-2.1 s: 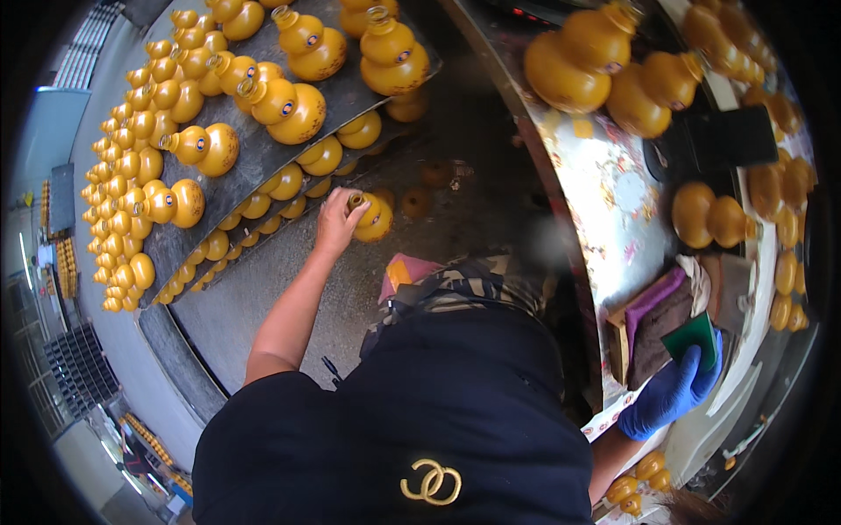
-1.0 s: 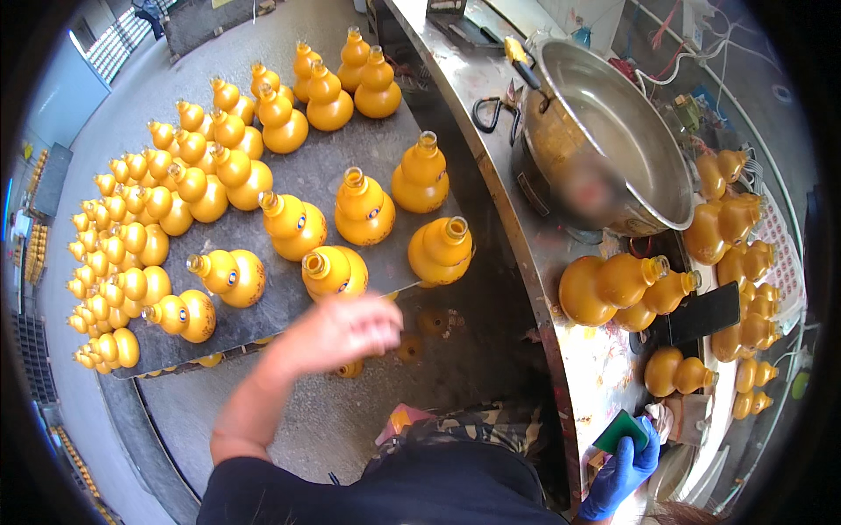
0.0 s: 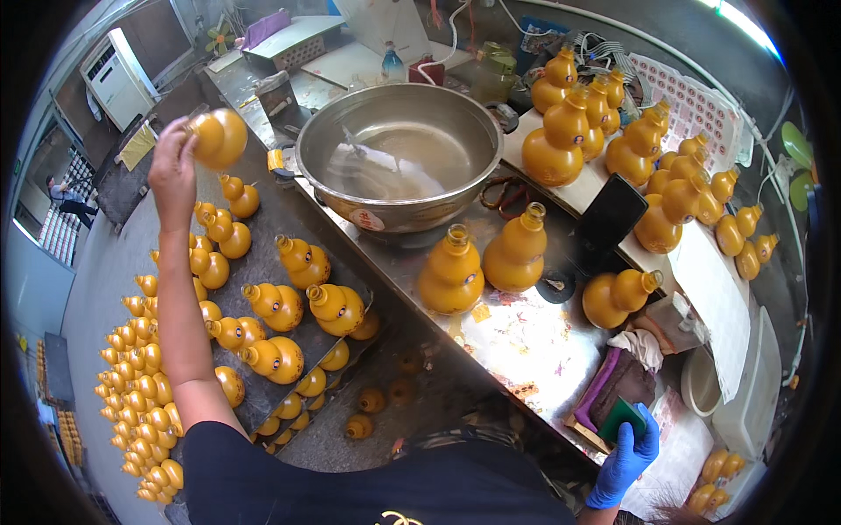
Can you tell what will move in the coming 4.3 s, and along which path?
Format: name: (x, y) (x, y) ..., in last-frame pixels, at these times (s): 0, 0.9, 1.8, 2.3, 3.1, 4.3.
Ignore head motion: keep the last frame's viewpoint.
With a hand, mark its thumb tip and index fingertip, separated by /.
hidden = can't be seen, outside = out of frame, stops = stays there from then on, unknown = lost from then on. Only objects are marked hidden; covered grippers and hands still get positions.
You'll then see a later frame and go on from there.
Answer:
yellow gourd-shaped bottle: (215, 138) (421, 122) (388, 102) (660, 370) (656, 371) (661, 376)
green squeegee card: (622, 420) (644, 459) (640, 459) (625, 464) (677, 325) outside
left hand: (193, 136)/(189, 134) (410, 131)/(411, 131) (353, 59)/(345, 55) (692, 289)/(681, 281) (629, 414)/(659, 366) (625, 392)/(666, 360)
right hand: (626, 426)/(639, 408) (649, 467)/(662, 454) (667, 449)/(657, 446) (641, 418)/(670, 374) (675, 289)/(677, 285) (606, 503)/(598, 506)

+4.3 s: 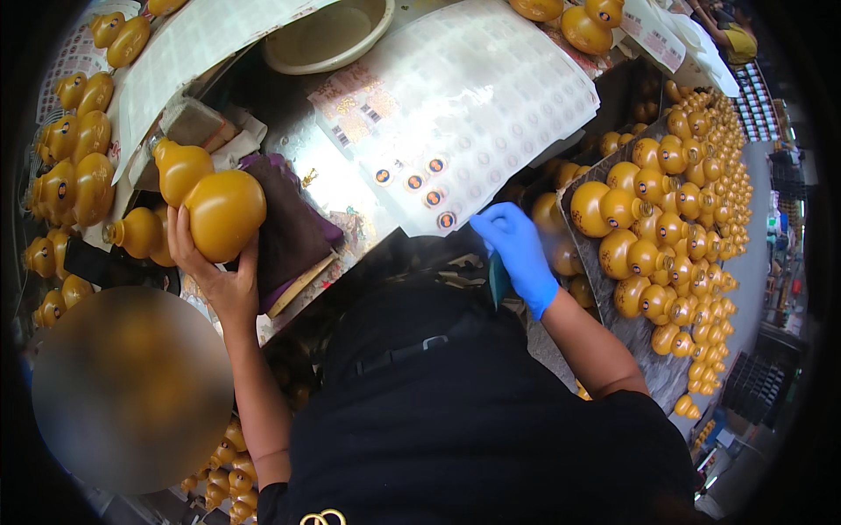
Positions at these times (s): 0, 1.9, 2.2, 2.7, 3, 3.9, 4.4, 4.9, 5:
green squeegee card: (497, 278) (554, 212) (441, 200) (352, 212) (297, 228) (326, 215) (330, 233) (333, 233) (321, 226)
clear decal with barcode: hidden (553, 156) (369, 148) (265, 184) (224, 219) (235, 213) stops
left hand: (250, 231)/(183, 205) (263, 232)/(179, 207) (262, 238)/(191, 204) (258, 240)/(189, 207) (257, 242)/(193, 209) (206, 227)/(201, 193) (220, 235)/(203, 195) stops
right hand: (472, 220)/(478, 225) (557, 161)/(553, 165) (383, 142)/(389, 141) (270, 173)/(280, 167) (224, 215)/(234, 200) (226, 201)/(249, 171) (240, 216)/(247, 172) (246, 215)/(251, 169) (256, 187)/(254, 171)

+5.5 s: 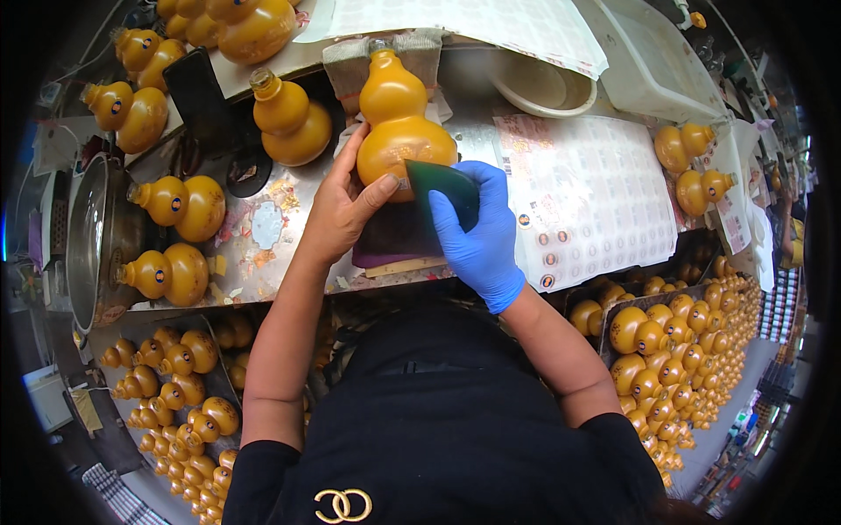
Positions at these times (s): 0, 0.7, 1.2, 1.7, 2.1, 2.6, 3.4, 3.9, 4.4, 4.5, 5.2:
green squeegee card: (443, 192) (405, 228) (472, 216) (479, 206) (477, 207) (482, 208) (472, 225) (455, 144) (420, 125) (399, 171) (469, 170)
left hand: (397, 176)/(374, 124) (368, 152)/(369, 123) (397, 143)/(369, 111) (388, 134)/(374, 110) (388, 129)/(372, 108) (381, 132)/(373, 110) (378, 143)/(366, 112) (392, 165)/(363, 121) (354, 150)/(359, 118) (328, 142)/(362, 119) (374, 151)/(361, 117)
right hand: (434, 198)/(460, 168) (428, 227)/(412, 213) (414, 155)/(443, 136) (426, 136)/(429, 143) (428, 134)/(429, 141) (411, 142)/(426, 144) (429, 141)/(429, 136) (462, 126)/(448, 117) (418, 141)/(396, 119) (429, 199)/(394, 190) (458, 170)/(479, 144)

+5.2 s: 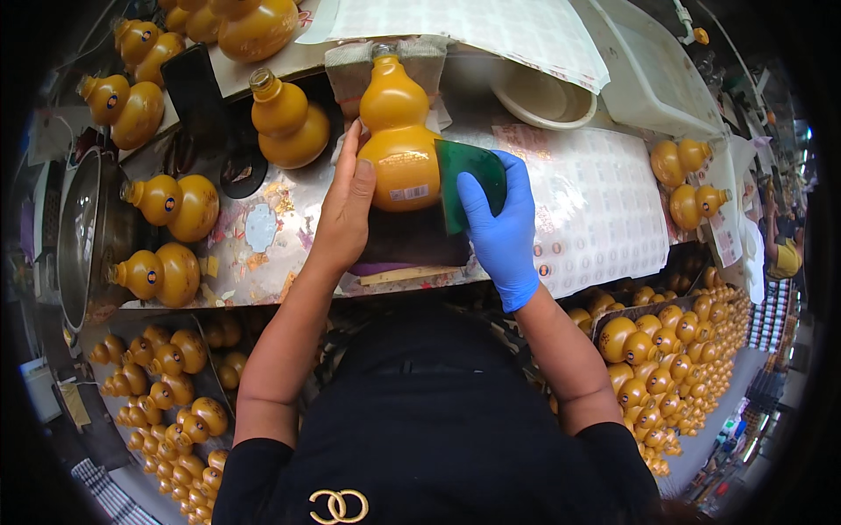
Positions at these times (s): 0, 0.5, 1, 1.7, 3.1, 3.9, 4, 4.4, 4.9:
green squeegee card: (469, 181) (422, 185) (420, 216) (467, 232) (587, 317) (485, 223) (480, 219) (488, 231) (477, 237)
clear decal with gold lettering: hidden hidden hidden hidden (612, 275) (398, 160) (396, 158) (403, 159) (403, 160)
left hand: (375, 160)/(361, 122) (368, 169)/(360, 125) (381, 171)/(364, 126) (398, 218)/(354, 129) (399, 202)/(359, 130) (403, 214)/(359, 131) (397, 195)/(366, 132) (385, 171)/(370, 133) (387, 185)/(367, 134)
right hand: (458, 181)/(480, 156) (442, 207)/(435, 184) (427, 219)/(413, 196) (478, 234)/(464, 225) (613, 285)/(612, 283) (424, 163)/(431, 144) (423, 161)/(431, 134) (433, 169)/(437, 149) (424, 179)/(437, 145)

